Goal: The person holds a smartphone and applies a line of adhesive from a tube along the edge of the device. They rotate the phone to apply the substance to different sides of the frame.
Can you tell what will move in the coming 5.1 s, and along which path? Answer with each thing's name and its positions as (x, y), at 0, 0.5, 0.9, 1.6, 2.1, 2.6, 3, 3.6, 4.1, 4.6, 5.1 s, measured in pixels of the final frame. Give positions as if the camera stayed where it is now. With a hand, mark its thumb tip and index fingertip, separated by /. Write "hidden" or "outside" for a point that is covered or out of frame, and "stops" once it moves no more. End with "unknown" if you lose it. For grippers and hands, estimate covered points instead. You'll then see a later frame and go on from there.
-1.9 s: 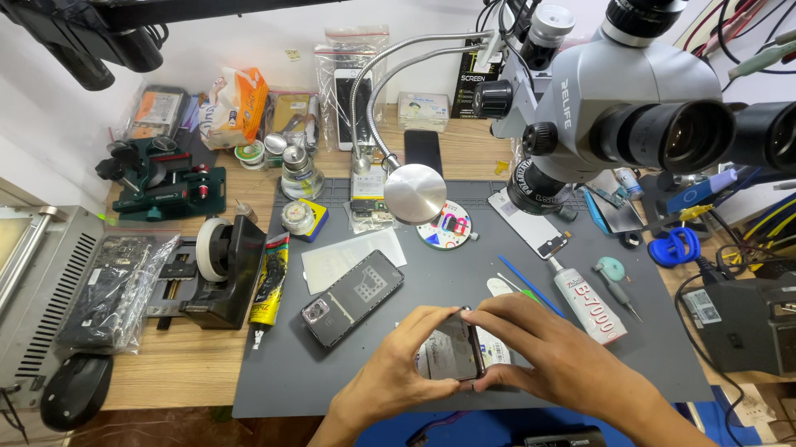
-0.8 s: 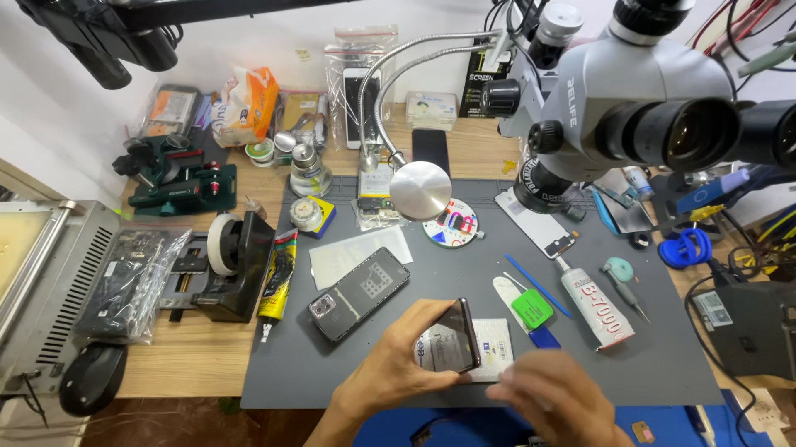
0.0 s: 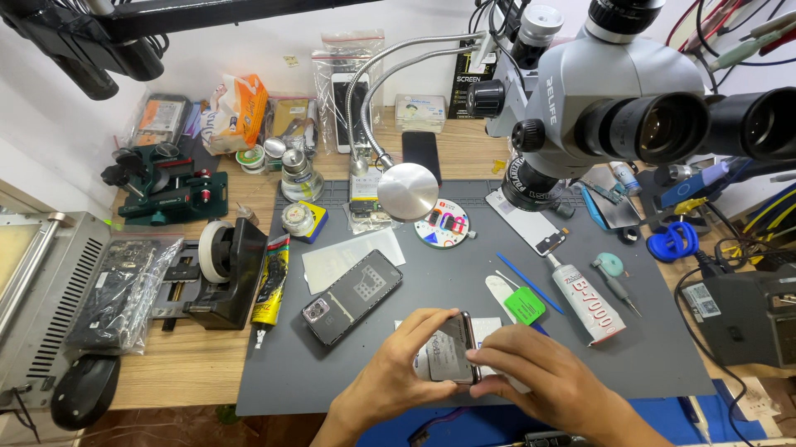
black smartphone with loose screen: (451, 349) (467, 377) (460, 371) (443, 355) (421, 329) (408, 328) (414, 333) (455, 348) (463, 358) (460, 358) (471, 360)
white wiping cloth: hidden hidden hidden hidden (514, 336) (533, 332) (571, 302) (554, 304) stops
left hand: (458, 384)/(458, 310) (460, 401)/(466, 332) (455, 395)/(460, 327) (446, 385)/(449, 315) (440, 362)/(418, 296) (387, 315)/(408, 295) (398, 319)/(408, 310) (470, 358)/(434, 312) (480, 365)/(437, 324) (475, 363)/(434, 326) (487, 378)/(444, 334)
right hand: (475, 389)/(473, 356) (528, 356)/(503, 345) (499, 349)/(477, 341) (489, 399)/(470, 387) (497, 348)/(500, 319) (544, 331)/(544, 300) (592, 308)/(607, 279) (474, 393)/(488, 354) (485, 381)/(490, 366) (480, 381)/(493, 358) (491, 380)/(503, 362)

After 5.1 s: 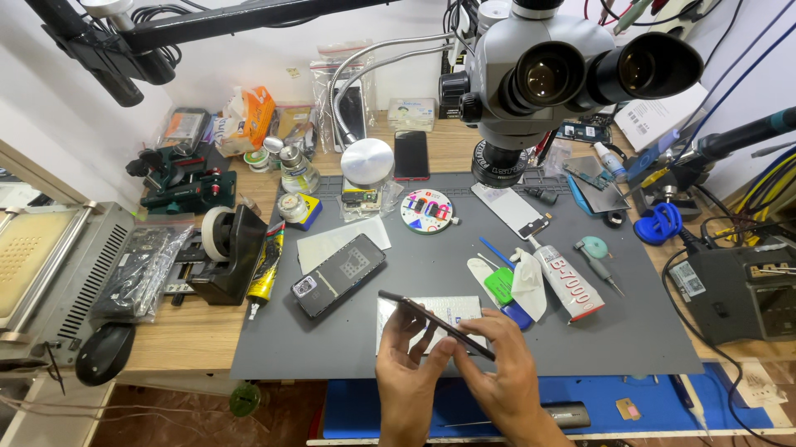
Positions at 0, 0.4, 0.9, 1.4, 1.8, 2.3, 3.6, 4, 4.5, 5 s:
black smartphone with loose screen: (437, 325) (446, 342) (448, 339) (438, 306) (431, 307) (431, 307) (433, 320) (431, 322) (433, 330) (428, 308)
left hand: (449, 339)/(415, 304) (438, 391)/(443, 314) (463, 385)/(474, 326) (436, 343)/(435, 280) (427, 341)/(432, 275) (427, 341)/(429, 277) (422, 345)/(418, 284) (433, 346)/(417, 286) (427, 338)/(402, 285) (395, 311)/(377, 274)
right hand: (455, 344)/(465, 326) (473, 354)/(483, 315) (469, 350)/(462, 320) (451, 358)/(455, 266) (442, 350)/(437, 272) (435, 347)/(431, 268) (445, 358)/(431, 274) (440, 360)/(427, 275) (456, 375)/(441, 296) (482, 315)/(480, 282)

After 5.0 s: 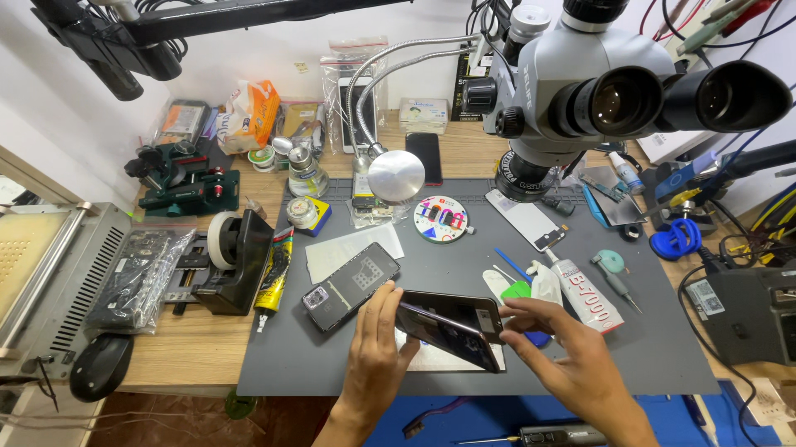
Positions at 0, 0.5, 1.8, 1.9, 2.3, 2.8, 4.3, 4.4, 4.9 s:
black smartphone with loose screen: (450, 328) (440, 318) (447, 321) (447, 321) (448, 321) (447, 325) (432, 313) (431, 309) (415, 303)
left hand: (412, 327)/(398, 291) (399, 325)/(389, 291) (412, 320)/(395, 294) (413, 320)/(394, 295) (414, 322)/(396, 298) (411, 323)/(397, 300) (409, 322)/(384, 294) (409, 322)/(382, 295) (407, 324)/(376, 291)
right hand: (509, 338)/(507, 304) (484, 318)/(482, 287) (487, 304)/(489, 301) (486, 304)/(489, 302) (487, 306)/(489, 302) (486, 307)/(487, 306) (482, 319)/(468, 302) (477, 319)/(465, 297) (446, 311)/(444, 276)

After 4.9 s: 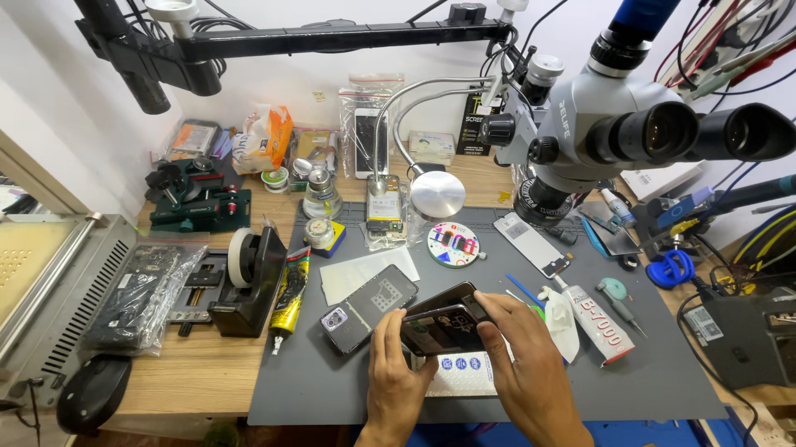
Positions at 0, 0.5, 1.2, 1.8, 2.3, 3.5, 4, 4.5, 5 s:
black smartphone with loose screen: (444, 323) (455, 326) (461, 338) (455, 334) (459, 337) (486, 372) (478, 363) stops
left hand: (428, 347)/(400, 312) (427, 342)/(405, 312) (437, 346)/(408, 317) (431, 346)/(408, 317) (436, 349)/(416, 318) (433, 354)/(441, 334) (429, 355)/(428, 331) stops
right hand: (485, 328)/(477, 294) (537, 334)/(506, 349) (587, 350)/(542, 364) (579, 328)/(589, 307) outside (496, 360)/(504, 358) (528, 358)/(530, 342) stops

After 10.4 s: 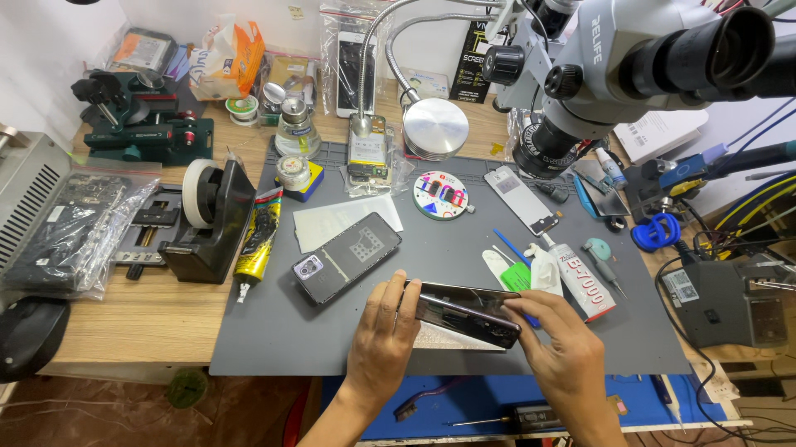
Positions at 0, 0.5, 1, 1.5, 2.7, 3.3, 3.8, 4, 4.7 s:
black smartphone with loose screen: (468, 314) (466, 316) (470, 325) (471, 329) (461, 345) (454, 368) (454, 370) (452, 366) (436, 329)
clear protective film: hidden (483, 302) (487, 314) (486, 328) (475, 343) (482, 350) (480, 358) (543, 414) (510, 260)
left hand: (409, 302)/(415, 284) (415, 305)/(414, 284) (410, 307)/(421, 290) (413, 308)/(422, 292) (424, 311)/(409, 297) (424, 307)/(399, 305) (431, 311)/(409, 307) (428, 307)/(404, 302) (446, 334)/(416, 274)
right hand: (511, 314)/(509, 301) (515, 322)/(500, 300) (518, 337)/(507, 332) (530, 346)/(510, 341) (520, 380)/(509, 359) (522, 401)/(512, 390) (525, 412)/(523, 414) (570, 430)/(557, 407) (584, 299)/(599, 266)

